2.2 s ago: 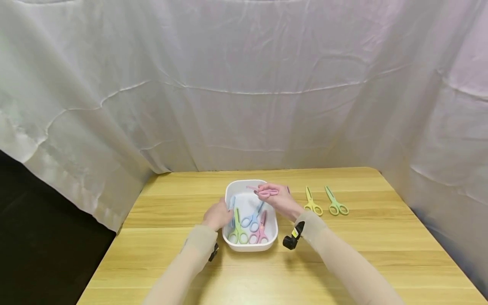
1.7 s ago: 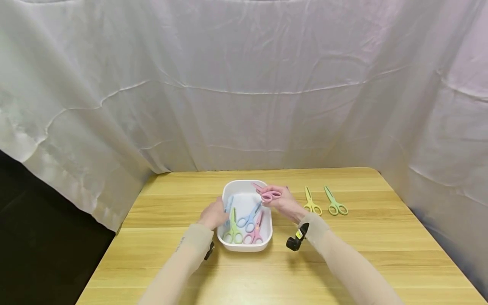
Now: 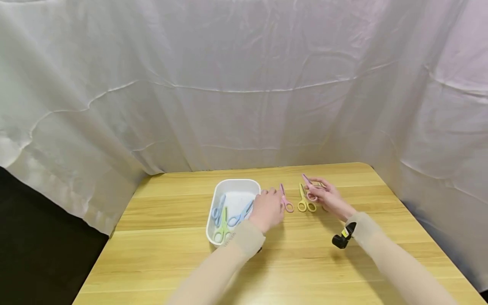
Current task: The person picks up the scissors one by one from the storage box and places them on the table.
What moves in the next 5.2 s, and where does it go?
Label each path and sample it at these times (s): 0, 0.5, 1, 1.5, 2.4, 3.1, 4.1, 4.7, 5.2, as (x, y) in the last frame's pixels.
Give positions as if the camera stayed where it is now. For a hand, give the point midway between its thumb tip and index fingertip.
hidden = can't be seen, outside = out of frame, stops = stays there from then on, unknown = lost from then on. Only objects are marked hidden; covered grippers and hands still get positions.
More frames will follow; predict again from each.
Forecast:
pink scissors: (310, 187) (337, 188) (350, 194) (352, 194) (354, 195) (352, 193) hidden (352, 195) (352, 195)
left hand: (283, 199) (308, 215) (313, 220) (316, 224) (321, 222) (319, 216) (303, 203) (260, 195) (225, 190)
right hand: (310, 184) (340, 184) (352, 191) (354, 192) (353, 198) (350, 195) (336, 187) (293, 190) (264, 205)

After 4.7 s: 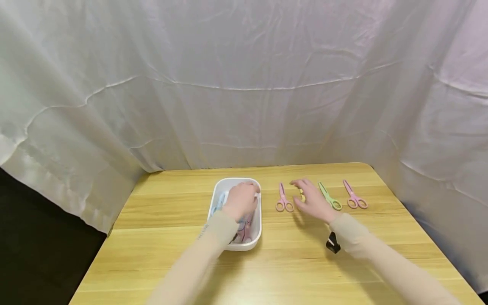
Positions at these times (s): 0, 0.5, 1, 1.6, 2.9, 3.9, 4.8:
left hand: (260, 194) (224, 190) (218, 205) (216, 204) (215, 211) stops
right hand: (294, 190) (264, 204) (258, 213) (257, 211) (218, 200) (215, 207) (218, 212)

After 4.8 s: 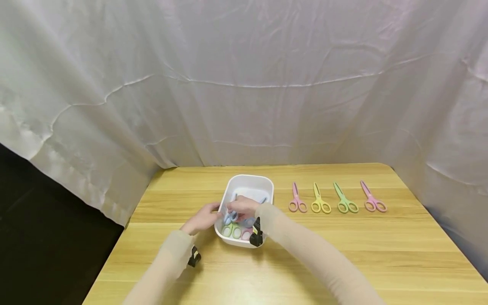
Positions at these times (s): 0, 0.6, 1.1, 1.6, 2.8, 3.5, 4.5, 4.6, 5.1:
light blue scissors: (232, 212) (233, 209) (237, 203) (242, 202) (261, 200) (275, 207) (294, 226) (295, 230) (301, 238)
right hand: (230, 211) (233, 210) (236, 203) (240, 201) (262, 200) (275, 205) (293, 224) (294, 227) (300, 236)

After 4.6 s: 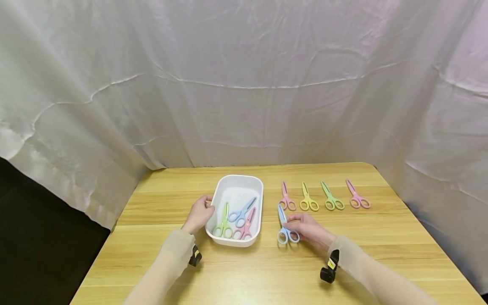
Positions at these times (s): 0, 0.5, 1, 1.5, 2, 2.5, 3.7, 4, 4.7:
light blue scissors: (285, 228) (289, 236) (291, 238) (292, 239) (292, 240) (292, 241) (291, 243) (291, 243) (285, 241)
right hand: (284, 225) (290, 233) (294, 235) (295, 235) (293, 235) (292, 236) (293, 237) (293, 237) (284, 219)

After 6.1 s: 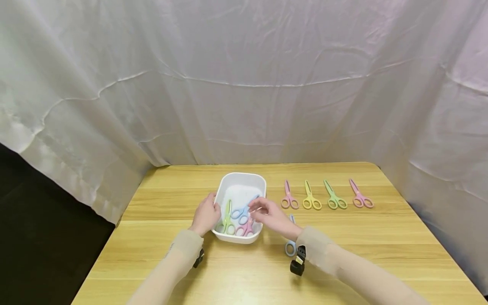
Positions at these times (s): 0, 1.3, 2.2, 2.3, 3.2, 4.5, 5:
right hand: (252, 211) (240, 217) (227, 222) (228, 222) (226, 227) (227, 223) (233, 215)

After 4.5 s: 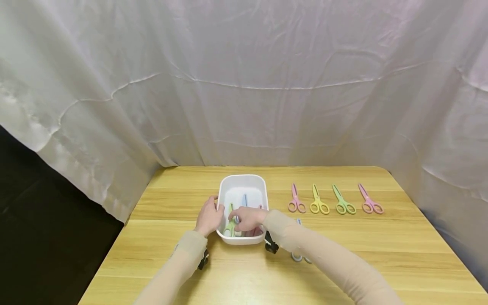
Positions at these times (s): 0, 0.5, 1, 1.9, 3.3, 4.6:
light blue scissors: (246, 207) (246, 205) (242, 203) (249, 195) (254, 189) (275, 198)
right hand: (234, 225) (239, 216) (247, 207) (250, 199) (259, 191) (273, 201)

